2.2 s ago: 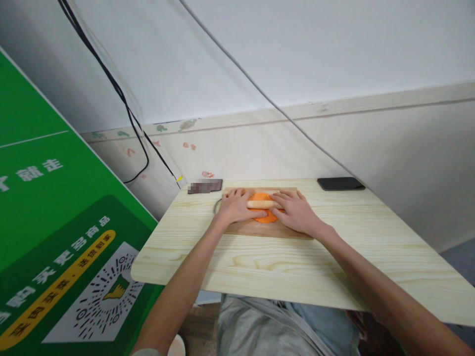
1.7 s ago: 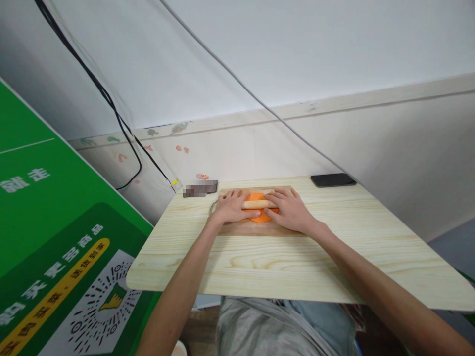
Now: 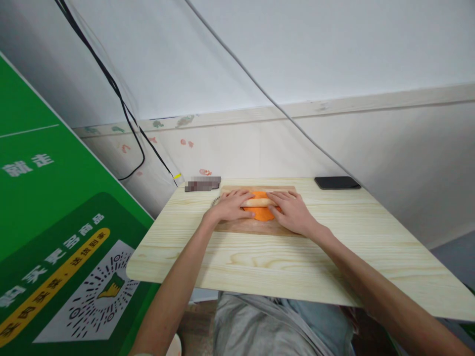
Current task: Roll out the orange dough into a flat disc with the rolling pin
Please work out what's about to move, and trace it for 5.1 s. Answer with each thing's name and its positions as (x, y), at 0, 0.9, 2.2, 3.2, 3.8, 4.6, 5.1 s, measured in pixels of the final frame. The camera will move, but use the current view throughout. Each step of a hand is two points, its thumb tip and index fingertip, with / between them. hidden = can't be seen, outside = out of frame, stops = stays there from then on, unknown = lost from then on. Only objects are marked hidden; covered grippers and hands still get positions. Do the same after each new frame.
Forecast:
right hand: (271, 204)/(264, 196) (269, 210)/(264, 196) (268, 210)/(264, 198) (276, 197)/(269, 198) (284, 213)/(268, 195) stops

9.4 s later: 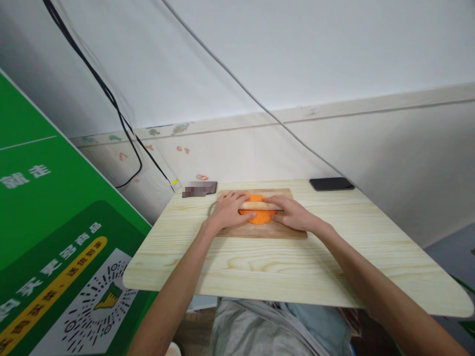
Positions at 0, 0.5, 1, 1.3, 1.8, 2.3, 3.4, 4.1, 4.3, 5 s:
left hand: (254, 213)/(250, 200) (254, 212)/(250, 198) (238, 195)/(240, 189) (241, 196)/(242, 198) (256, 200)/(258, 197) (259, 214)/(272, 213) (263, 213)/(273, 212) stops
right hand: (274, 215)/(261, 200) (271, 211)/(259, 201) (266, 194)/(258, 190) (270, 193)/(261, 185) (278, 210)/(268, 192) (276, 209)/(268, 193) (277, 208)/(273, 188) stops

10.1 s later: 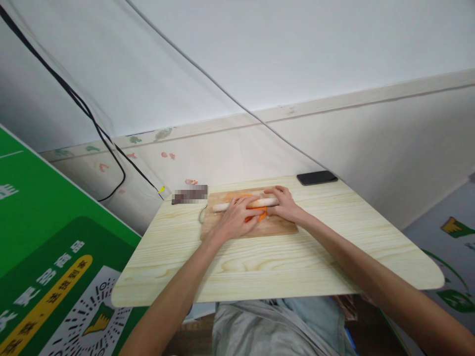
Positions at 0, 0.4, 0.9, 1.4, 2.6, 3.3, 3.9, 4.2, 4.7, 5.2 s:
left hand: (258, 215)/(265, 216) (258, 215)/(265, 216) (258, 217)/(265, 218) (258, 218)/(265, 217) (251, 217)/(263, 217) (250, 216)/(260, 219) (250, 218)/(260, 221) (244, 209)/(256, 208) (229, 195)/(232, 201) unknown
right hand: (266, 211)/(263, 192) (266, 212)/(264, 193) (263, 212)/(265, 193) (263, 213)/(265, 194) (269, 216)/(266, 222) (266, 220)/(262, 225) (266, 215)/(261, 219) (267, 204)/(259, 200) (264, 196)/(261, 200) (261, 194)/(256, 190)

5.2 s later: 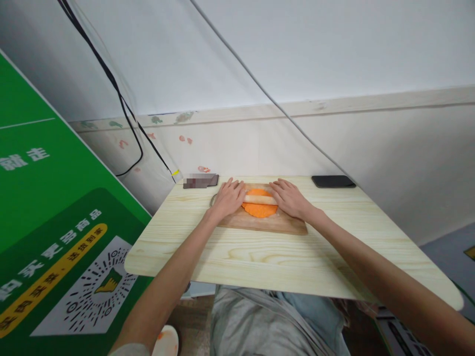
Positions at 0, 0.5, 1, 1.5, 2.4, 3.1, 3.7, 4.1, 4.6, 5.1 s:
wooden rolling pin: (259, 200) (258, 209) (259, 214) (257, 200) (257, 200) (271, 182) stops
right hand: (273, 190)/(267, 185) (273, 206)/(268, 193) (273, 222)/(272, 198) (270, 190)/(269, 184) (264, 192)/(267, 191) (275, 188)/(280, 187) stops

